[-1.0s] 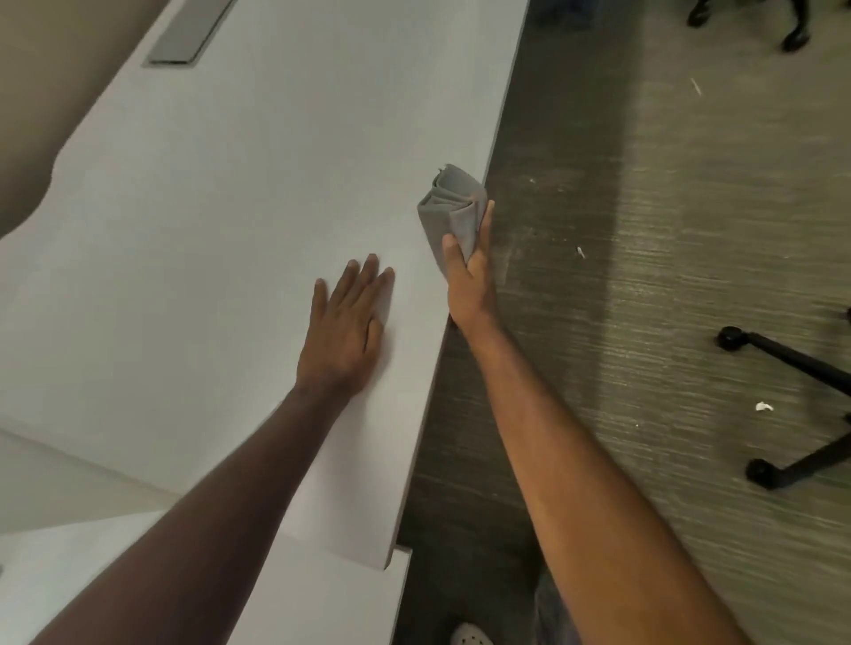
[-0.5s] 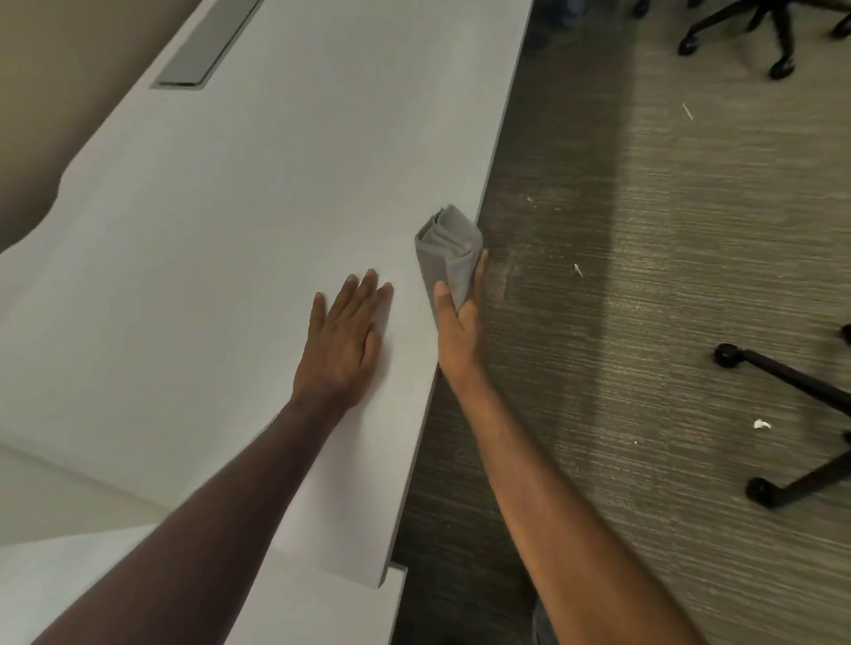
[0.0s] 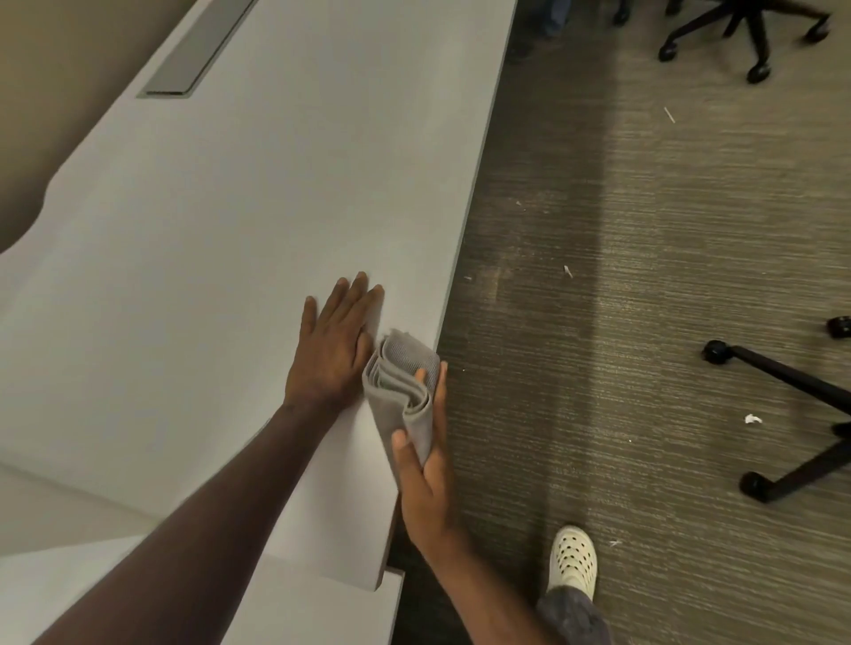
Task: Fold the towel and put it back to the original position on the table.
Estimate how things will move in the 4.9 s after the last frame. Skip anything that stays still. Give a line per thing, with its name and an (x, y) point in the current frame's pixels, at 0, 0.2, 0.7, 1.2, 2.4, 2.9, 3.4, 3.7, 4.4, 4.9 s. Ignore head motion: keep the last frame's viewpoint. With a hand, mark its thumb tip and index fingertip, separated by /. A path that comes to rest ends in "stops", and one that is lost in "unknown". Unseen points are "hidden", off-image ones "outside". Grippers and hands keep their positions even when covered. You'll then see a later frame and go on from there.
gray folded towel: (404, 396) (431, 289) (463, 187) (416, 348) (438, 260) (491, 248) (423, 134) (198, 169) outside (32, 217)
left hand: (368, 323)/(374, 284) (365, 325)/(372, 283) (364, 326)/(373, 284) (367, 325)/(372, 288) (370, 326)/(370, 287) (375, 315)/(372, 280) (369, 162)/(344, 144) (93, 156)/(120, 132) outside outside
right hand: (398, 418)/(439, 369) (421, 308)/(458, 273) (450, 210)/(462, 210) (401, 383)/(440, 345) (421, 277)/(447, 264) (501, 218)/(489, 215) (393, 77)/(386, 101) (70, 126)/(108, 125) outside (36, 156)/(7, 147)

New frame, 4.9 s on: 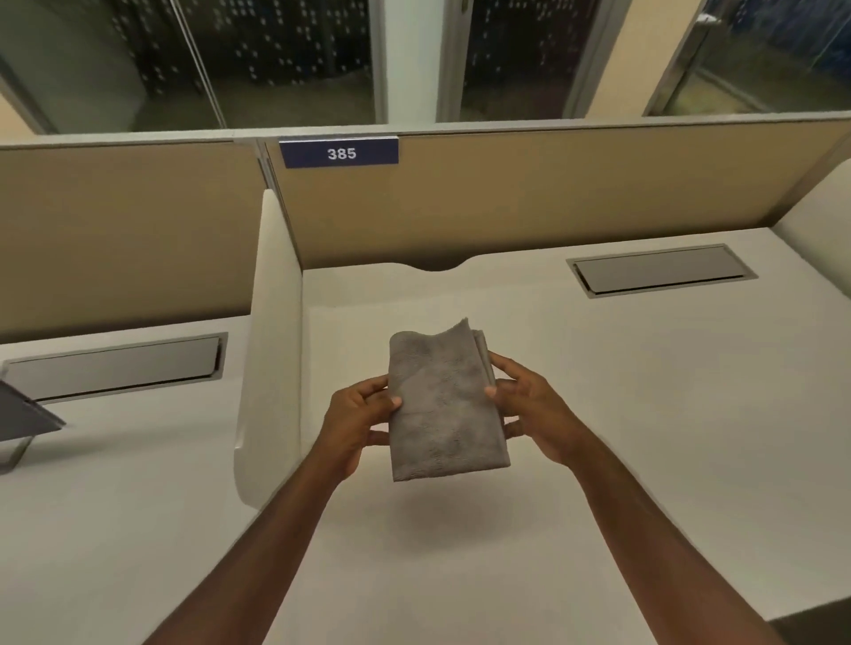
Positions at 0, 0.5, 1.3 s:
gray folded towel: (445, 403) (419, 338) (349, 278)
left hand: (400, 399)/(404, 377) (382, 337)/(382, 317) (320, 270)/(320, 261)
right hand: (482, 388)/(479, 353) (454, 337)/(454, 303) (377, 281)/(374, 259)

